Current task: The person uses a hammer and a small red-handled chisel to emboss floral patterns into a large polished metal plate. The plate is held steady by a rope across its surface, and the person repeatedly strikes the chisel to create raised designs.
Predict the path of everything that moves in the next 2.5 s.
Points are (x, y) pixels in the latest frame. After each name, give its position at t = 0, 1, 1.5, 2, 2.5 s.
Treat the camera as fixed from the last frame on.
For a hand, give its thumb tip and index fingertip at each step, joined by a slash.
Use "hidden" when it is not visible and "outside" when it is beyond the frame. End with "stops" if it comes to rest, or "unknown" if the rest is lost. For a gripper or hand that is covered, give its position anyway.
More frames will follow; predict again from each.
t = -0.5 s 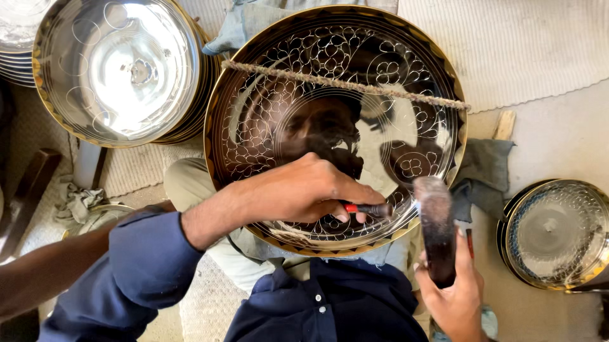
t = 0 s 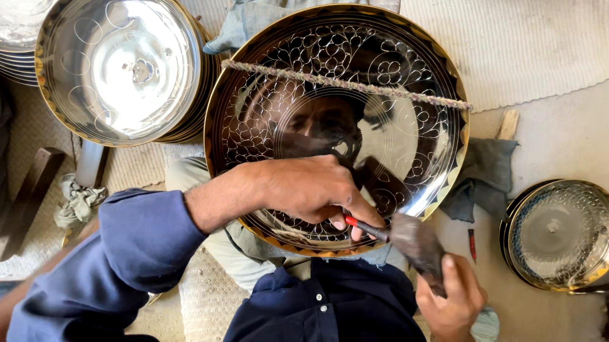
dark wooden mallet: (425, 255) (423, 189) (437, 185) (414, 170) (419, 164)
small red-handled chisel: (366, 227) (338, 182) (339, 184) (315, 171) (313, 174)
left hand: (338, 222)/(392, 229) (325, 197)/(345, 167) (324, 195)/(347, 166) (321, 190)/(314, 160) (306, 182)/(317, 163)
right hand: (424, 268)/(466, 259) (446, 228)/(443, 177) (444, 226)/(450, 181) (463, 209)/(450, 153) (457, 202)/(459, 145)

